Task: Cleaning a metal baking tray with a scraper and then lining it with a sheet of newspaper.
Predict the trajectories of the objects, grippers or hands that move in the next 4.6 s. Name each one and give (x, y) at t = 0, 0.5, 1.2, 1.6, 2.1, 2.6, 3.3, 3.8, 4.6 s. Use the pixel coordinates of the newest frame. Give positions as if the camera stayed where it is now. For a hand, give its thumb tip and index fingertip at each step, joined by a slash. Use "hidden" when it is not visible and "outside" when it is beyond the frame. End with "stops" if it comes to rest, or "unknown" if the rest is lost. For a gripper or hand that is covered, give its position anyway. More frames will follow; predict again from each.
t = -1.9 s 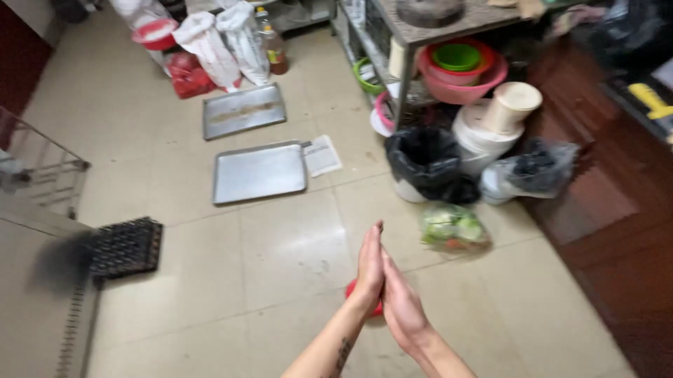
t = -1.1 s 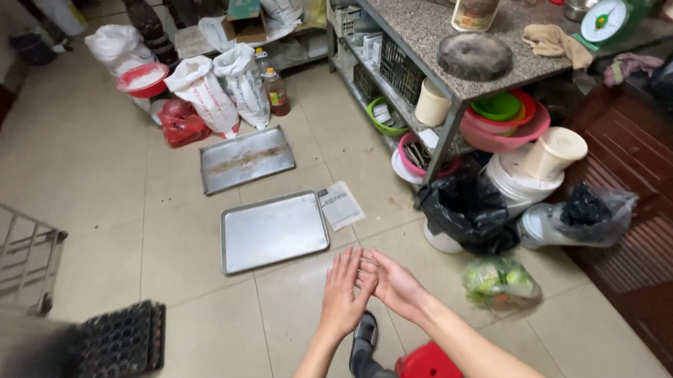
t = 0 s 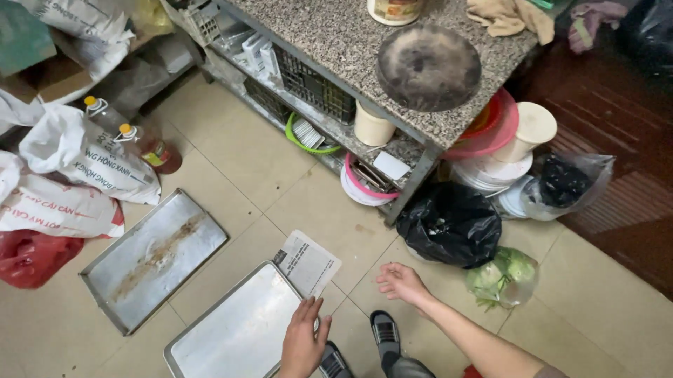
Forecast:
shiny metal baking tray with rounded corners: (240, 336) (240, 336) (240, 336) (240, 336) (240, 336) (240, 336) (236, 330) (253, 308) (249, 312)
white plastic scraper: hidden hidden (477, 187) (463, 190) (292, 261) (238, 327) outside outside (200, 372)
folded newspaper: (308, 264) (308, 264) (308, 264) (308, 264) (308, 264) (295, 258) (294, 238) stops
left hand: (328, 318)/(319, 303) (326, 272)/(323, 264) (318, 243)/(319, 237) (318, 252)/(321, 250) (299, 269)/(294, 268) (239, 335)/(238, 338) outside outside (201, 374)/(194, 375)
right hand: (387, 274)/(380, 271) (424, 221)/(425, 223) (479, 185)/(483, 179) (470, 204)/(473, 200) (315, 259)/(309, 258) (307, 290)/(296, 280) (289, 296)/(283, 281) (300, 281)/(292, 267) (299, 282)/(290, 268)

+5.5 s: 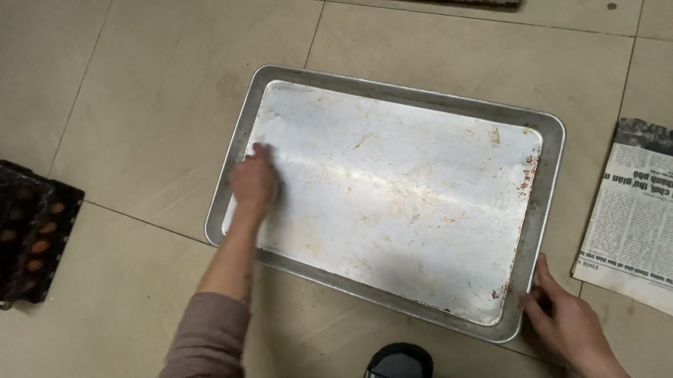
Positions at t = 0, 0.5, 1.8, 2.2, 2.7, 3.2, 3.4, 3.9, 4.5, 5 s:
shiny metal baking tray with rounded corners: (386, 200) (389, 196) (390, 193) (387, 195) (392, 192) (392, 193) (389, 193) (396, 182) (400, 176) (398, 170)
white plastic scraper: (266, 160) (297, 160) (405, 138) (334, 93) (282, 78) (275, 102) (331, 105) (320, 96) (498, 144) (440, 128)
left hand: (260, 165)/(255, 148) (296, 159)/(285, 151) (390, 146)/(399, 136) (328, 100)/(329, 97) (280, 93)/(275, 74) (274, 106)/(269, 100) (332, 112)/(325, 108) (318, 100)/(309, 96) (480, 154)/(489, 140) (442, 132)/(439, 135)
right hand: (524, 302)/(540, 258) (527, 301)/(544, 258) (521, 310)/(540, 265) (518, 311)/(535, 268) (520, 314)/(538, 268) (521, 314)/(539, 269) (519, 311)/(538, 269) (510, 306)/(530, 265) (504, 303)/(526, 259) (497, 300)/(521, 257)

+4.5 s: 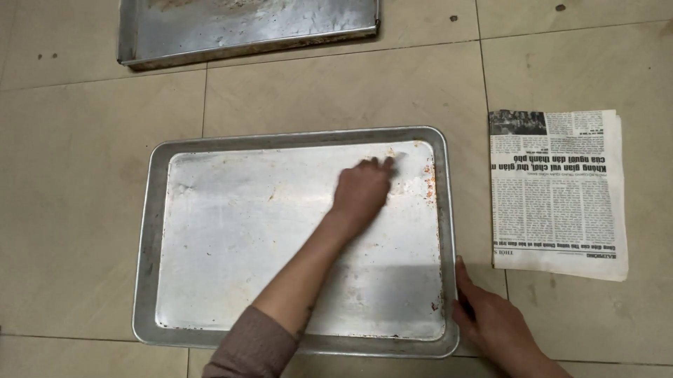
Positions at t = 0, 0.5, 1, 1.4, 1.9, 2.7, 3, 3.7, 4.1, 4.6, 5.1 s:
shiny metal baking tray with rounded corners: (299, 240) (292, 237) (300, 236) (300, 244) (302, 243) (310, 251) (305, 270) (306, 274) (305, 270) (304, 268) (304, 273)
white plastic scraper: (392, 165) (341, 164) (316, 164) (405, 183) (407, 211) (399, 199) (421, 305) (443, 277) (413, 239) (382, 221) (416, 295)
left hand: (380, 179)/(384, 163) (344, 167)/(344, 170) (312, 180)/(311, 167) (406, 185)/(410, 177) (408, 211)/(411, 205) (388, 206)/(391, 196) (414, 301)/(420, 299) (447, 284)/(443, 286) (416, 241)/(416, 241) (375, 230)/(384, 215) (409, 303)/(416, 288)
right hand: (455, 311)/(459, 259) (447, 311)/(453, 259) (446, 314)/(452, 261) (446, 313)/(453, 261) (447, 312)/(454, 260) (457, 303)/(455, 257) (456, 292)/(446, 248) (469, 321)/(462, 342) (471, 315)/(467, 338) (473, 313)/(467, 338) (478, 311)/(467, 327)

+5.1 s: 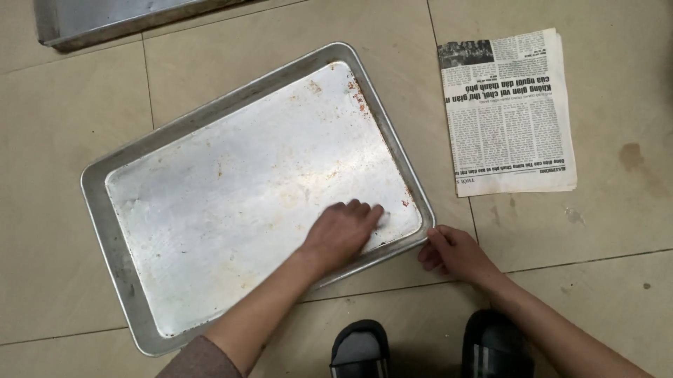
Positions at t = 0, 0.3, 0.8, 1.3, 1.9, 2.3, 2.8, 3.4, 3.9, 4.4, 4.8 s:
shiny metal baking tray with rounded corners: (258, 200) (256, 198) (256, 195) (257, 202) (255, 226) (270, 214) stops
white plastic scraper: (373, 219) (303, 173) (395, 227) (396, 225) (372, 229) (484, 227) outside outside outside outside outside
left hand: (368, 228)/(373, 213) (304, 188)/(295, 161) (384, 236)/(399, 216) (398, 227)/(413, 208) (380, 224)/(390, 210) (485, 213)/(493, 195) outside outside outside outside outside
right hand: (432, 229)/(424, 247) (428, 233)/(411, 241) (431, 232)/(411, 245) (443, 224)/(421, 240) (450, 221)/(422, 247) (456, 261)/(436, 263) outside outside outside outside (656, 262)/(630, 254)

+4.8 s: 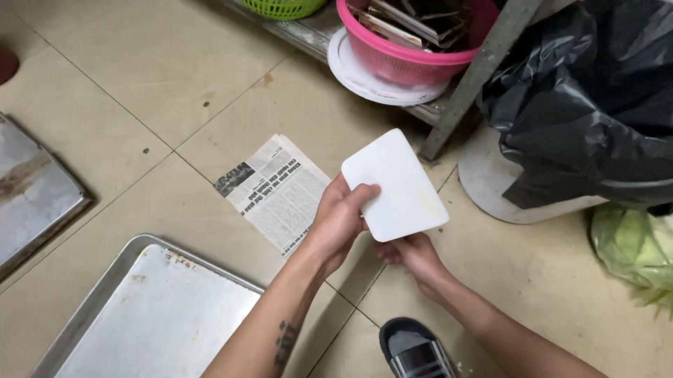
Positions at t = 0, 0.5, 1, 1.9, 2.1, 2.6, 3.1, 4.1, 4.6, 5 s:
shiny metal baking tray with rounded corners: (158, 320) hidden hidden outside outside outside outside outside outside outside
white plastic scraper: (395, 186) (538, 104) (536, 159) outside outside outside outside outside outside outside
left hand: (372, 188)/(370, 175) (540, 91)/(504, 80) (534, 150)/(502, 138) outside outside outside outside outside outside outside
right hand: (390, 233)/(385, 237) (557, 190)/(511, 203) (540, 190)/(524, 189) (278, 297)/(259, 277) (283, 293)/(264, 273) (274, 306)/(259, 286) (268, 299)/(252, 281) (265, 298)/(251, 280) (264, 301)/(253, 284) (265, 302)/(257, 285)

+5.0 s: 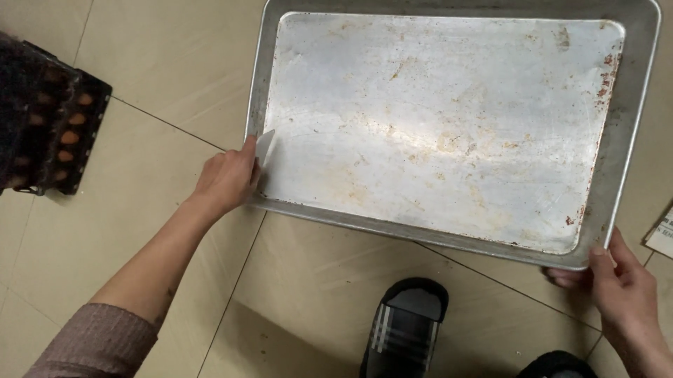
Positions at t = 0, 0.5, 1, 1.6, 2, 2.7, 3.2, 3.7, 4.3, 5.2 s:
shiny metal baking tray with rounded corners: (436, 127) (436, 124) (429, 129) (418, 128) (411, 132) (428, 134) (429, 149) (428, 154) (425, 155) (422, 146)
white plastic scraper: (263, 154) (261, 162) (299, 163) (318, 183) (491, 207) (312, 169) (263, 151) (369, 147) (469, 127) (348, 55)
left hand: (252, 169)/(246, 145) (253, 165)/(254, 141) (296, 162)/(287, 143) (317, 184)/(305, 165) (487, 206)/(479, 189) (312, 188)/(306, 172) (268, 163)/(255, 156) (360, 158)/(358, 128) (445, 148)/(451, 132) (346, 62)/(336, 46)
right hand: (595, 252)/(605, 227) (598, 252)/(605, 223) (601, 253)/(609, 224) (589, 253)/(592, 226) (586, 256)/(585, 229) (594, 264)/(603, 237) (590, 269)/(603, 249) (590, 271)/(593, 251) (591, 269)/(603, 245) (583, 270)/(594, 244)

